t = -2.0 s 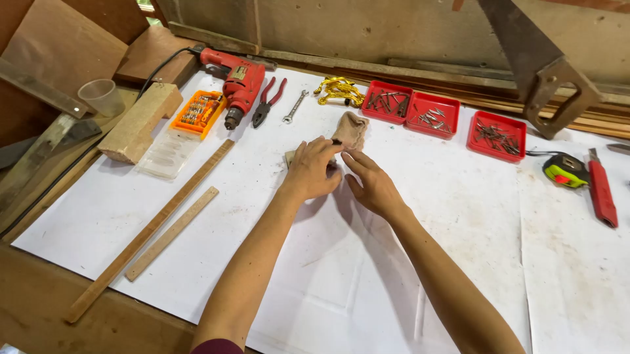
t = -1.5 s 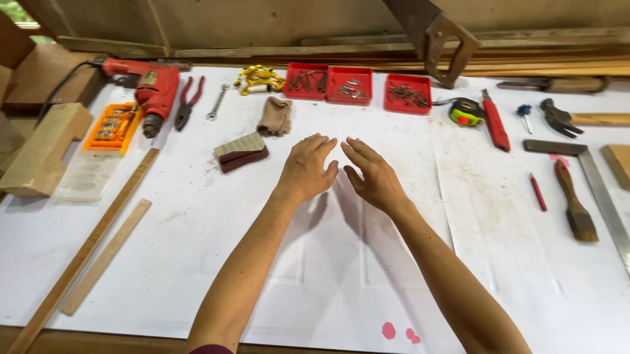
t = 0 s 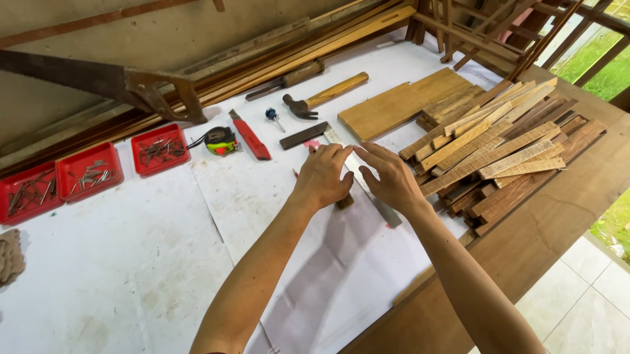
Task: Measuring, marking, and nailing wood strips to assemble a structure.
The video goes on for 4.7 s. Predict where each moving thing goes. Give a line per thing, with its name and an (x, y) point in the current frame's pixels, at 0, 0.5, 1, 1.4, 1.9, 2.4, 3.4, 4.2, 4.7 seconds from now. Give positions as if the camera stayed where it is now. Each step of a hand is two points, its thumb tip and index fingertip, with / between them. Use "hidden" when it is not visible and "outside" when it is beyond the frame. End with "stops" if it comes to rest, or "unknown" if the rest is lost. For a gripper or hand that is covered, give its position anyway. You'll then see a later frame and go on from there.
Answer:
wide wooden board: (382, 112) (382, 112) (380, 115) (380, 116) (373, 101) (306, 149) (186, 257) (146, 286) (144, 289)
left hand: (348, 175)/(350, 148) (397, 131)/(388, 96) (398, 137)/(381, 95) (396, 134)/(382, 105) (380, 129)/(375, 88) (308, 184)/(291, 134) (182, 307)/(160, 245) (140, 333)/(126, 269) (145, 333)/(132, 267)
right hand: (362, 169)/(355, 147) (408, 119)/(394, 93) (407, 126)/(380, 93) (395, 127)/(376, 91) (393, 118)/(366, 78) (330, 173)/(297, 127) (215, 282)/(167, 238) (170, 310)/(131, 266) (170, 310)/(135, 262)

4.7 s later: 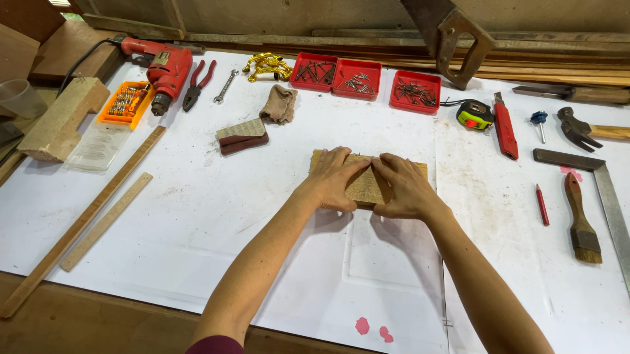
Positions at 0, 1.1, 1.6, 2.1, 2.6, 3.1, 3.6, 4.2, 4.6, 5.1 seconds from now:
long brown wood strip: (91, 214) (91, 214) (91, 214) (98, 201) (112, 178) (205, 151) (307, 155) (359, 178) stops
left hand: (347, 212)/(367, 160) (175, 191)/(165, 169) (87, 214)/(75, 194) (93, 213)/(88, 205) (106, 192)/(105, 185) (194, 162)/(197, 153) (291, 161)/(300, 154) (349, 183)/(355, 176) stops
right hand: (378, 210)/(376, 158) (183, 194)/(164, 165) (104, 202)/(68, 188) (106, 201)/(84, 191) (119, 175)/(101, 176) (209, 151)/(198, 144) (313, 160)/(305, 149) (376, 187)/(366, 171) (368, 193)/(363, 176) (375, 193)/(363, 175)

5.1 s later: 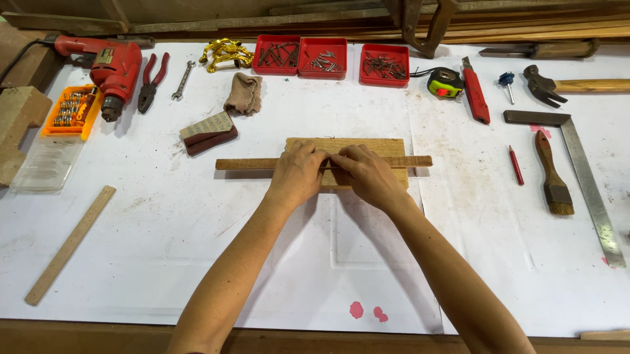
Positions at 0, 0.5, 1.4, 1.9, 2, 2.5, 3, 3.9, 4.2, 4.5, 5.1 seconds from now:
metal try square: (581, 167) (581, 167) (581, 167) (581, 167) (581, 167) (581, 167) (601, 158) (597, 158) (593, 127) (543, 111) (386, 160)
left hand: (319, 170)/(320, 160) (325, 169)/(325, 160) (481, 154)/(481, 145) (549, 154)/(548, 149) (548, 147)/(546, 145) (508, 119)/(512, 108) (573, 155)/(600, 147) (587, 143)/(607, 141) (585, 117)/(607, 110) (521, 110)/(548, 95) (369, 161)/(376, 147)
right hand: (346, 172)/(331, 156) (347, 173)/(335, 153) (494, 161)/(498, 140) (567, 162)/(569, 144) (565, 158)/(569, 138) (524, 123)/(527, 105) (592, 161)/(601, 149) (594, 152)/(614, 150) (594, 130)/(612, 126) (541, 120)/(556, 108) (390, 168)/(392, 150)

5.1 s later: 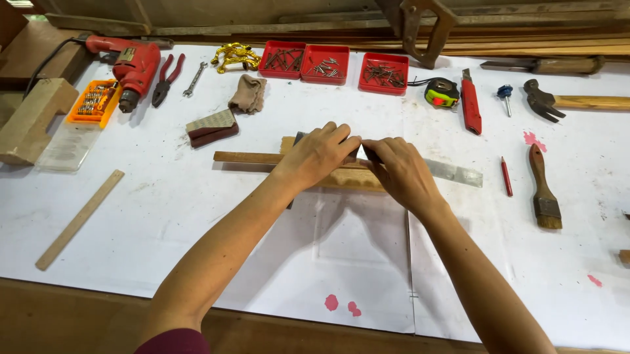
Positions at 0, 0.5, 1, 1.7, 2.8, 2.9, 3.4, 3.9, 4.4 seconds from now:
long brown wood strip: (317, 162) (317, 162) (317, 162) (304, 156) (284, 146) stops
metal try square: (364, 155) (322, 173) (319, 168) (322, 169) (322, 169) (322, 169) (318, 172) (300, 158) (296, 156)
left hand: (348, 155)/(354, 142) (306, 168)/(312, 162) (314, 177)/(312, 157) (329, 156)/(331, 156) (308, 146)/(313, 138) (318, 165)/(321, 150) (310, 172)/(322, 165) (287, 159)/(302, 149) (282, 158)/(294, 144)
right hand: (364, 162)/(366, 145) (328, 181)/(322, 160) (321, 179)/(319, 153) (350, 160)/(345, 149) (333, 152)/(330, 139) (336, 161)/(336, 146) (343, 177)/(341, 161) (328, 164)/(320, 145) (324, 161)/(317, 143)

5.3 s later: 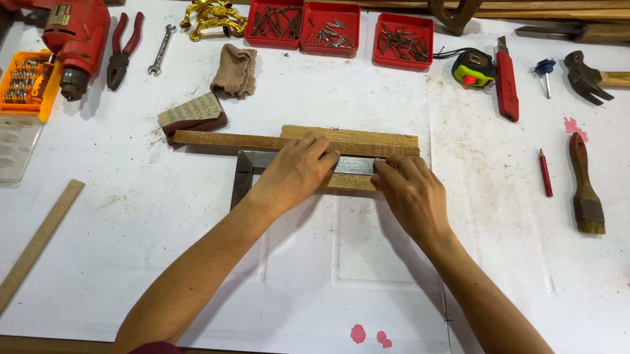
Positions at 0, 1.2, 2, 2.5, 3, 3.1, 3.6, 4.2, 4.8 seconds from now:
left hand: (328, 171)/(330, 154) (326, 158)/(339, 150) (330, 162)/(334, 148) (331, 165)/(332, 156) (329, 173)/(340, 158) (331, 174)/(341, 159) (331, 176)/(343, 159) (338, 172)/(336, 168) (338, 174)/(339, 166)
right hand: (375, 178)/(379, 165) (369, 175)/(374, 166) (369, 174)/(374, 167) (367, 173)/(368, 159) (376, 174)/(377, 156) (379, 175)/(378, 158) (355, 180)/(354, 155) (360, 179)/(354, 159) (361, 179)/(354, 159)

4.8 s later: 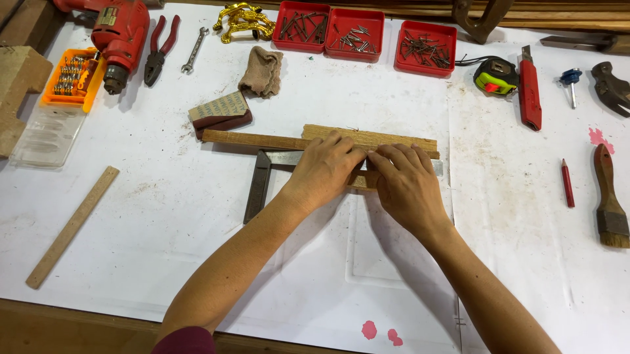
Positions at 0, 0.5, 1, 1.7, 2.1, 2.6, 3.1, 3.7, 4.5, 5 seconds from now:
red pencil: (567, 183) (567, 183) (567, 183) (567, 183) (563, 190) (563, 197) (511, 143) (384, 148) (373, 169) (367, 164)
left hand: (355, 167)/(356, 159) (356, 157)/(357, 151) (376, 135)/(380, 124) (481, 147)/(489, 139) (569, 180)/(578, 185) (584, 196)/(584, 190) (513, 144)/(548, 129) (390, 143)/(390, 144) (386, 164)/(394, 154) (385, 160)/(388, 154)
right hand: (378, 172)/(372, 152) (380, 166)/(374, 143) (395, 144)/(393, 117) (504, 158)/(511, 131) (615, 206)/(620, 182) (621, 215)/(622, 194) (555, 167)/(567, 137) (400, 176)/(410, 142) (394, 177)/(397, 155) (395, 177)/(394, 156)

